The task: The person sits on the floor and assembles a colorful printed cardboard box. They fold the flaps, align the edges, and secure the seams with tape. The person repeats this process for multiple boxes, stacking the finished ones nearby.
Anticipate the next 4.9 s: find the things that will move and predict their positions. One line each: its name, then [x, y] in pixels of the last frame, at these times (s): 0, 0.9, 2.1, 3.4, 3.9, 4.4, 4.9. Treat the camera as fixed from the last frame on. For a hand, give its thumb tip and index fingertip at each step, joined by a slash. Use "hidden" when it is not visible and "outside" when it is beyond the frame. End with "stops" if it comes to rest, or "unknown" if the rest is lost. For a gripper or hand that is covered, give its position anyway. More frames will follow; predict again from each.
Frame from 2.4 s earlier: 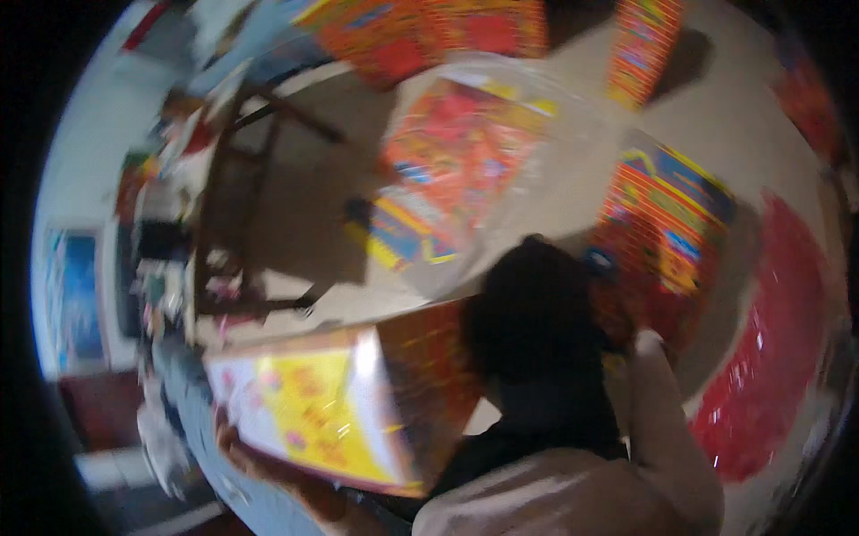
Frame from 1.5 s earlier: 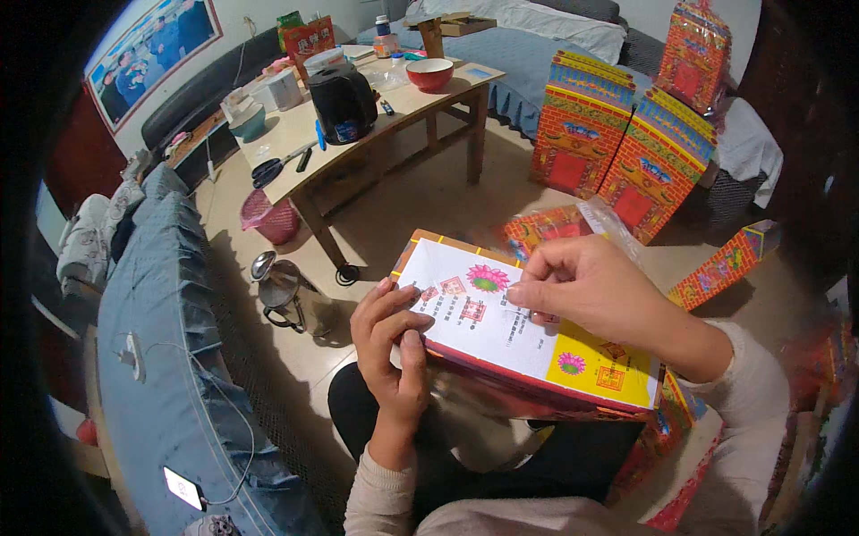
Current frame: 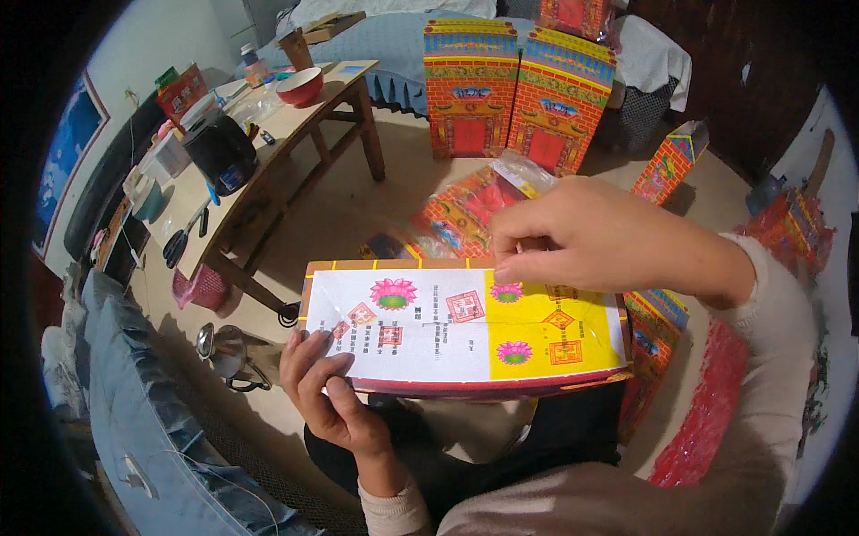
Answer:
colorful brick-patterned cardboard house box: [463, 332] [504, 333] [432, 351] [417, 372] [460, 434] [483, 417] [492, 296]
left hand: [332, 379]/[341, 359] [464, 395]/[433, 354] [301, 321]/[323, 318] [344, 356]/[364, 353] [342, 367]/[363, 364] [339, 361]/[364, 354] [345, 224]/[378, 218]
right hand: [505, 275]/[513, 265] [596, 303]/[581, 267] [543, 315]/[515, 316] [515, 330]/[494, 330] [550, 350]/[529, 348] [584, 357]/[565, 346] [551, 211]/[525, 204]

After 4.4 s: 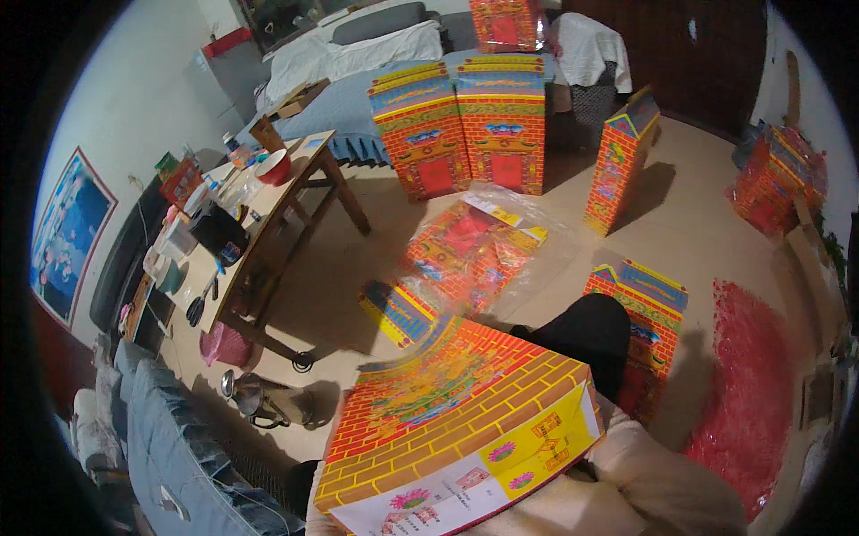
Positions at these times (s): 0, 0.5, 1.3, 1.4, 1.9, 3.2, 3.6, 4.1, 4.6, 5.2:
colorful brick-patterned cardboard house box: [456, 422] [440, 312] [370, 298] [361, 305] [363, 298] [359, 336] [361, 350] [368, 353] stops
left hand: [330, 384]/[354, 378] [314, 274]/[342, 265] [286, 334]/[291, 313] [278, 348]/[288, 326] [311, 329]/[254, 321] [317, 362]/[316, 360] [344, 427]/[323, 405] [422, 403]/[408, 387] [422, 394]/[414, 386] [428, 395]/[423, 383]
right hand: [545, 355]/[529, 349] [474, 228]/[457, 228] [441, 237]/[430, 231] [439, 256]/[429, 249] [426, 273]/[429, 257] [444, 345]/[430, 330] [437, 375]/[424, 367] [428, 374]/[424, 367] [431, 381]/[425, 362] [434, 371]/[427, 362]

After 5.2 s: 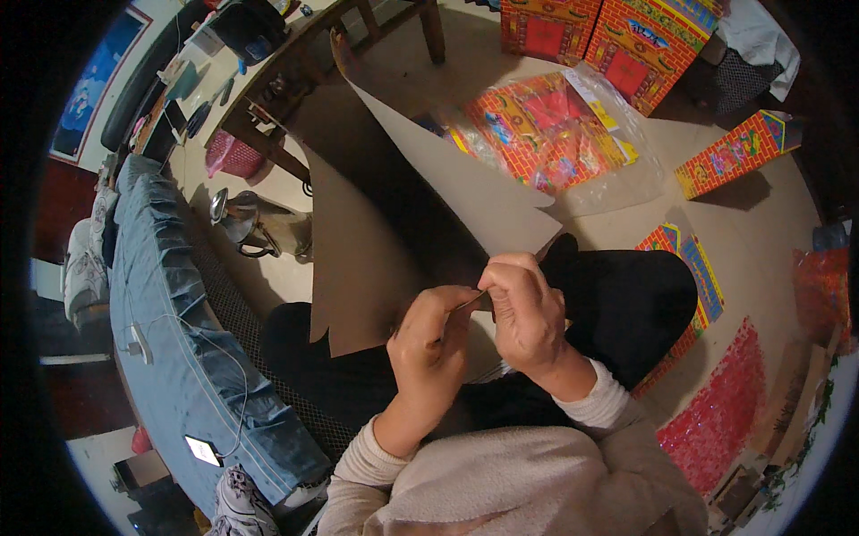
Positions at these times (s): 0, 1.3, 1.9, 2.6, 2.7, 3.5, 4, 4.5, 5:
colorful brick-patterned cardboard house box: [409, 221] [418, 217] [419, 224] [415, 212] [411, 216] [390, 209] [395, 214] [381, 154] [378, 172]
left hand: [464, 306]/[467, 293] [454, 311]/[464, 299] [439, 322]/[450, 296] [462, 340]/[473, 311] [459, 341]/[470, 312] [451, 443]/[452, 462] [271, 185]/[254, 138] [223, 188]/[230, 179] [370, 321]/[363, 306]
right hand: [488, 282]/[487, 269] [485, 300]/[484, 282] [473, 316]/[478, 299] [479, 312]/[484, 300] [475, 314]/[476, 295] [475, 321]/[461, 311] [478, 316]/[482, 303] [543, 158]/[529, 135] [528, 16]/outside

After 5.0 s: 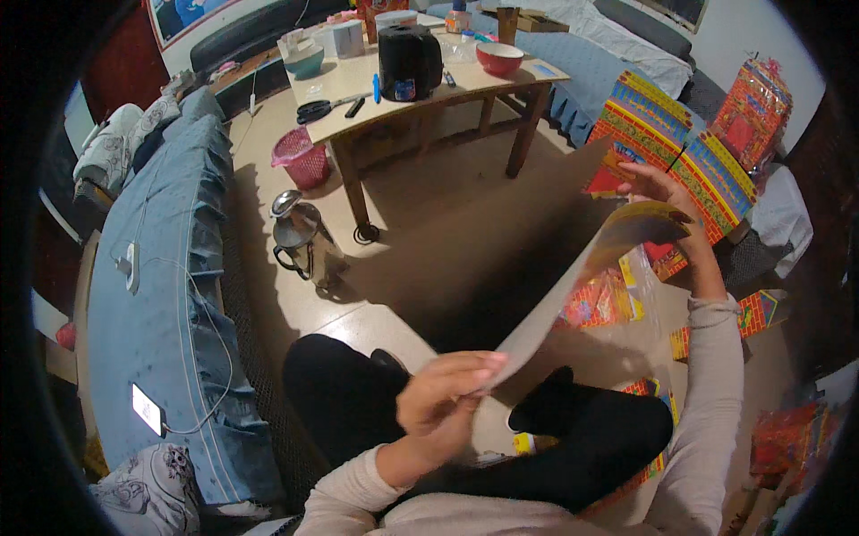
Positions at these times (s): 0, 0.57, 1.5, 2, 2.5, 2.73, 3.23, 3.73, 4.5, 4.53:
colorful brick-patterned cardboard house box: [503, 275] [528, 304] [483, 265] [495, 220] [511, 251] [501, 253] [502, 255] stops
left hand: [485, 386]/[486, 374] [540, 401]/[546, 382] [454, 311]/[458, 303] [487, 315]/[490, 311] [507, 344]/[506, 333] [500, 343]/[500, 333] [499, 344]/[500, 332] [489, 343]/[502, 337] [495, 328]/[519, 296] [496, 328]/[516, 298]
right hand: [632, 197]/[621, 171] [628, 311]/[603, 284] [576, 198]/[565, 189] [580, 176]/[572, 167] [521, 377]/[527, 364] [511, 364]/[526, 339] [510, 353]/[526, 328] [516, 353]/[521, 341] [505, 355]/[509, 345] [506, 354]/[510, 344]

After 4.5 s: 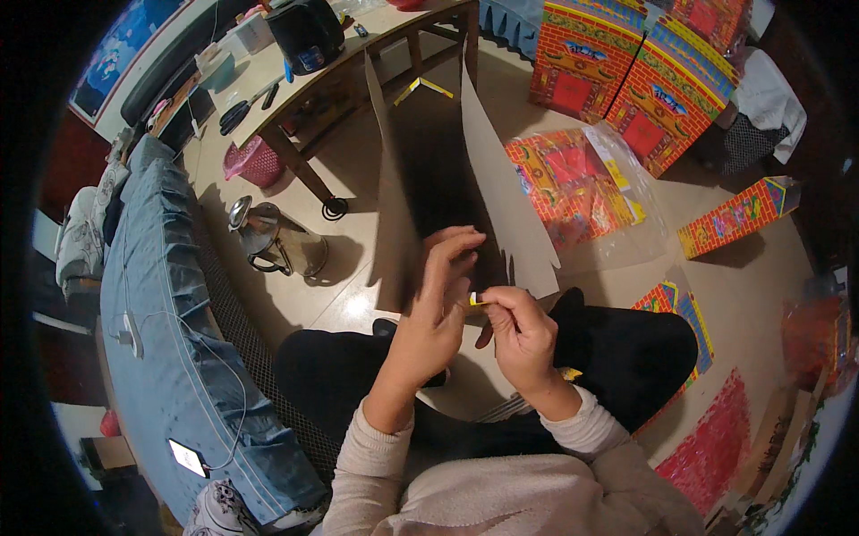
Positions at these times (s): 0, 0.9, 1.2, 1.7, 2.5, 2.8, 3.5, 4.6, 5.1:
colorful brick-patterned cardboard house box: [454, 201] [448, 210] [434, 210] [421, 215] [421, 218] [403, 204] [489, 216] [475, 210] [512, 211]
left hand: [462, 280]/[473, 242] [438, 314]/[453, 296] [437, 329]/[434, 318] [407, 343]/[389, 341] [434, 332]/[446, 308] [338, 306]/[346, 286] [379, 264]/[380, 253] [427, 255]/[416, 238] [430, 262]/[424, 254]
right hand: [484, 305]/[485, 294] [490, 303]/[484, 292] [487, 302]/[483, 288] [476, 311]/[473, 299] [470, 107]/[449, 105] [512, 116]/[512, 110] [592, 218]/[594, 203] [442, 254]/[433, 239] [421, 256]/[424, 240]

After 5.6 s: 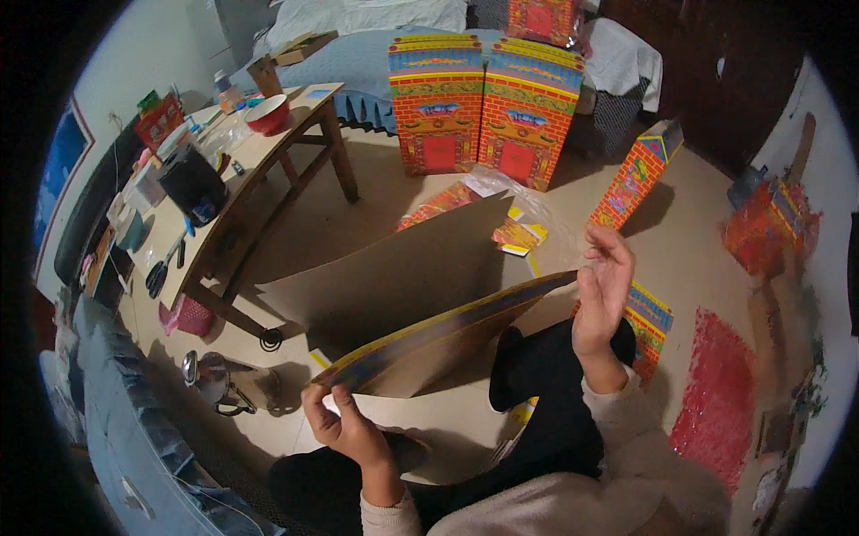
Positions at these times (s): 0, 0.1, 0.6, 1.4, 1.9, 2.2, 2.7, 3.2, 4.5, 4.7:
colorful brick-patterned cardboard house box: [423, 306] [430, 302] [436, 297] [458, 282] [431, 281] [422, 289] [410, 302] [411, 298] [422, 293] [419, 290]
left hand: [337, 385]/[330, 383] [335, 387]/[315, 381] [525, 291]/[517, 263] [536, 280]/[525, 268] [534, 277]/[525, 257] [380, 321]/[309, 275] [344, 388]/[338, 377] [348, 376]/[294, 357] [430, 320]/[385, 281] [424, 316]/[383, 279]
right hand: [582, 266]/[578, 247] [574, 270]/[571, 256] [539, 271]/[539, 264] [520, 290]/[525, 272] [520, 293]/[517, 281] [533, 285]/[532, 285] [529, 283]/[530, 281] [535, 278]/[541, 261] [536, 280]/[530, 262] [535, 288]/[531, 268]

